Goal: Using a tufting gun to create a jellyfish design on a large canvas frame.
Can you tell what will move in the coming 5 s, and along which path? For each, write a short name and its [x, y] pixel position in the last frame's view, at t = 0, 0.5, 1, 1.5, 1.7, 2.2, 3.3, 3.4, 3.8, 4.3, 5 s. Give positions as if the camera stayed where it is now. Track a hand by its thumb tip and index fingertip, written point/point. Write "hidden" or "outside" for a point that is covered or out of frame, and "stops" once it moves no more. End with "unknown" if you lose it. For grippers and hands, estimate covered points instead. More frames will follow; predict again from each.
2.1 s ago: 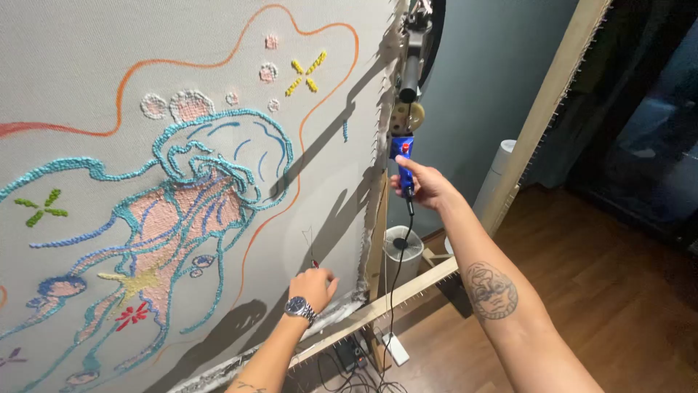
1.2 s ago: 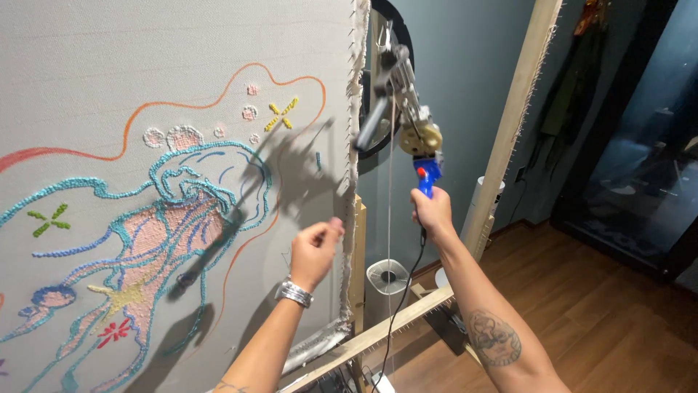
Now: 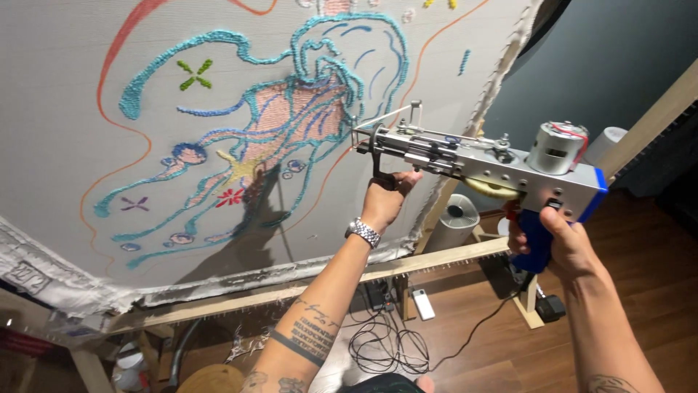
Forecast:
silver and blue tufting gun: [504, 178] [472, 183] [452, 183] [448, 172] [445, 170] [434, 156] [391, 154] [393, 154] [390, 156] [395, 159] [397, 162]
left hand: [415, 178]/[419, 180] [393, 186]/[398, 190] [393, 171]/[392, 177] [388, 160]/[388, 166] [386, 159]/[388, 165] [385, 153]/[384, 160] [347, 130]/[338, 149] [348, 129]/[338, 148] [346, 129]/[337, 151] [349, 130]/[342, 149] [351, 133]/[344, 152]
right hand: [545, 215]/[519, 200] [503, 217]/[490, 202] [464, 214]/[463, 204] [459, 206]/[450, 201] [458, 204]/[451, 199] [433, 187]/[437, 183] [364, 190]/[364, 187] [365, 193]/[364, 187] [368, 197]/[371, 191] [396, 189]/[383, 205] [394, 182]/[377, 198]

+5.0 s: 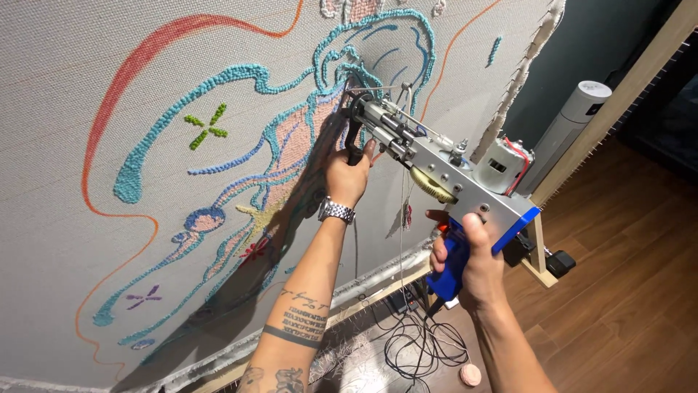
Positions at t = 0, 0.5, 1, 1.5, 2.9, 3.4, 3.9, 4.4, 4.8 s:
silver and blue tufting gun: [449, 177] [432, 171] [433, 169] [429, 174] [436, 172] [521, 175] [543, 174] [523, 183] [502, 191]
left hand: [371, 146]/[368, 169] [360, 141]/[358, 167] [360, 140]/[351, 160] [360, 142]/[349, 166] [371, 135]/[366, 160] [438, 162]/[445, 167] [452, 155]/[454, 158] [443, 175]/[445, 176] [435, 184]/[432, 194]
right hand: [474, 212]/[447, 229] [423, 233]/[413, 220] [425, 231]/[417, 226] [419, 234]/[408, 225] [434, 230]/[434, 230] [531, 246]/[528, 236] [548, 252]/[548, 240] [533, 262]/[536, 252] [516, 261]/[517, 256]

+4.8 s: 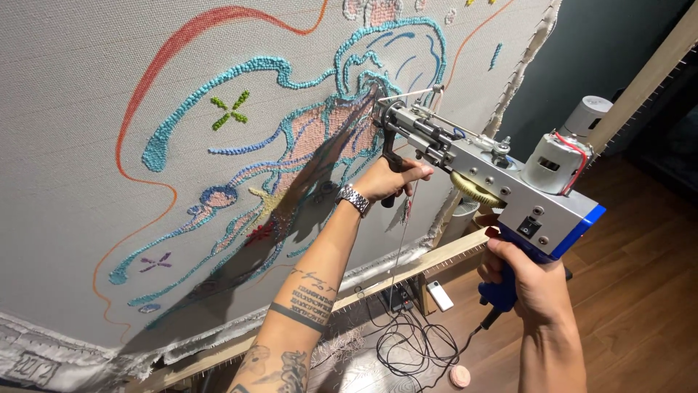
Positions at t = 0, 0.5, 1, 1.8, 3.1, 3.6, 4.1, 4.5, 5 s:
silver and blue tufting gun: [487, 180] [477, 165] [427, 163] [432, 157] [522, 173] [546, 183] [538, 198] [522, 195] [493, 187]
left hand: [428, 173]/[425, 182] [420, 162]/[417, 159] [390, 146]/[388, 147] [389, 139]/[390, 146] [452, 152]/[453, 160] [374, 110]/[364, 104] [361, 94]/[359, 89] [374, 128]/[371, 129] [430, 175]/[428, 174]
right hand: [494, 242]/[496, 238] [475, 226]/[480, 233] [423, 215]/[422, 210] [428, 207]/[423, 200] [524, 243]/[528, 238] [547, 252]/[547, 246] [539, 267]/[543, 257] [525, 264]/[526, 248] [501, 253]/[498, 243]

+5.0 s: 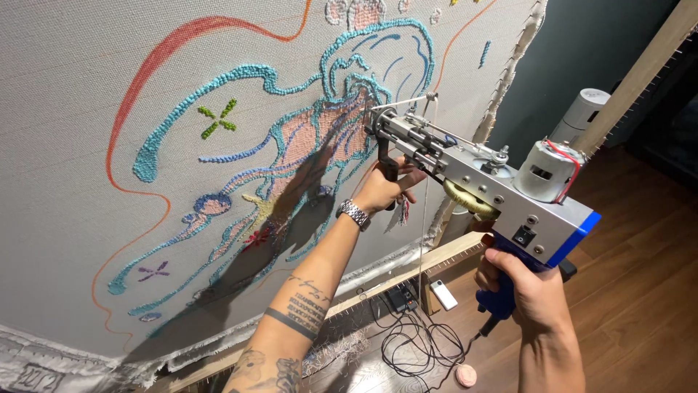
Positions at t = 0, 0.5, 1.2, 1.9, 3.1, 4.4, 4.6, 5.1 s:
silver and blue tufting gun: [482, 187] [473, 180] [460, 171] [424, 163] [463, 163] [545, 189] [536, 198] [455, 219]
left hand: [421, 177]/[419, 176] [420, 170]/[417, 167] [410, 163]/[406, 160] [376, 142]/[371, 158] [405, 153]/[411, 147] [357, 102]/[368, 104] [376, 136]/[382, 136] [376, 232]/[372, 215]
right hand: [491, 253]/[488, 243] [476, 236]/[481, 246] [459, 229]/[466, 232] [422, 219]/[414, 209] [471, 228]/[475, 215] [550, 261]/[533, 273] [543, 269]/[531, 279] [485, 277]/[483, 263]

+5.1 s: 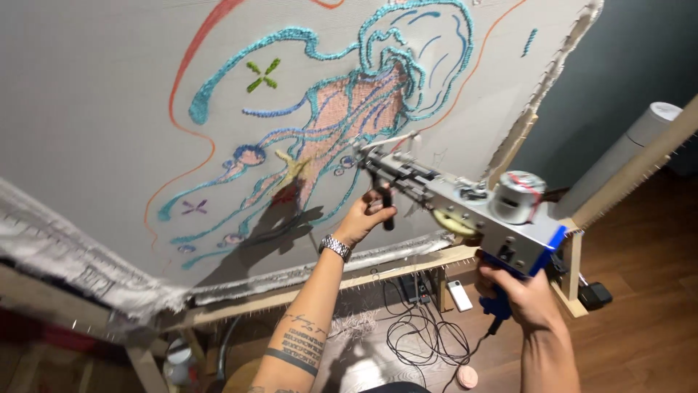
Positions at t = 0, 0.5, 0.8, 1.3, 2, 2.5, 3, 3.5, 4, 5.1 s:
silver and blue tufting gun: [469, 213] [446, 251] [457, 272] [503, 278] [532, 280] [529, 273] [531, 272] [533, 276] [541, 276] [526, 199]
left hand: [390, 213]/[390, 197] [377, 250]/[376, 258] [372, 292]/[361, 281] [417, 299]/[419, 290] [451, 298]/[440, 294] [438, 292]/[431, 281] [438, 291]/[440, 281] [446, 288]/[439, 281] [462, 291]/[449, 287] [454, 195]/[445, 185]
right hand: [486, 273]/[487, 259] [490, 304]/[479, 293] [519, 336]/[501, 320] [563, 331]/[538, 304] [578, 333]/[577, 323] [580, 332]/[583, 328] [584, 331]/[563, 316] [583, 334]/[585, 329] [584, 329]/[573, 315] [546, 265]/[546, 251]

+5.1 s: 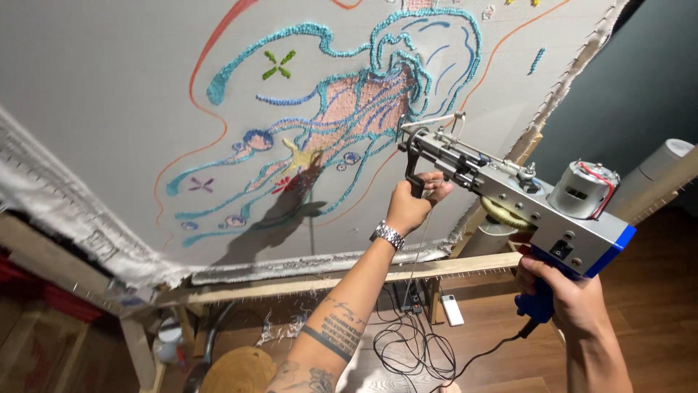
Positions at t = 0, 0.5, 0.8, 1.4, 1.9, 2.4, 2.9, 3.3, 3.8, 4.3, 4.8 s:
silver and blue tufting gun: [517, 201] [510, 182] [503, 180] [478, 163] [460, 157] [447, 158] [448, 155] [456, 157] [512, 178] [515, 184] [519, 189]
left hand: [448, 190]/[442, 181] [448, 163]/[447, 156] [445, 161]/[444, 155] [440, 142]/[436, 135] [427, 139]/[426, 133] [419, 135]/[421, 134] [422, 132]/[416, 129] [422, 133]/[421, 128] [442, 154]/[451, 157] [457, 152]/[464, 158] [457, 167]/[461, 166]
right hand: [525, 265]/[527, 253] [504, 239]/[510, 231] [489, 235]/[492, 226] [449, 208]/[453, 205] [437, 204]/[439, 202] [418, 198]/[417, 186] [417, 192]/[418, 181] [426, 195]/[424, 190] [496, 241]/[502, 229] [492, 242]/[490, 221] [492, 248]/[491, 224]

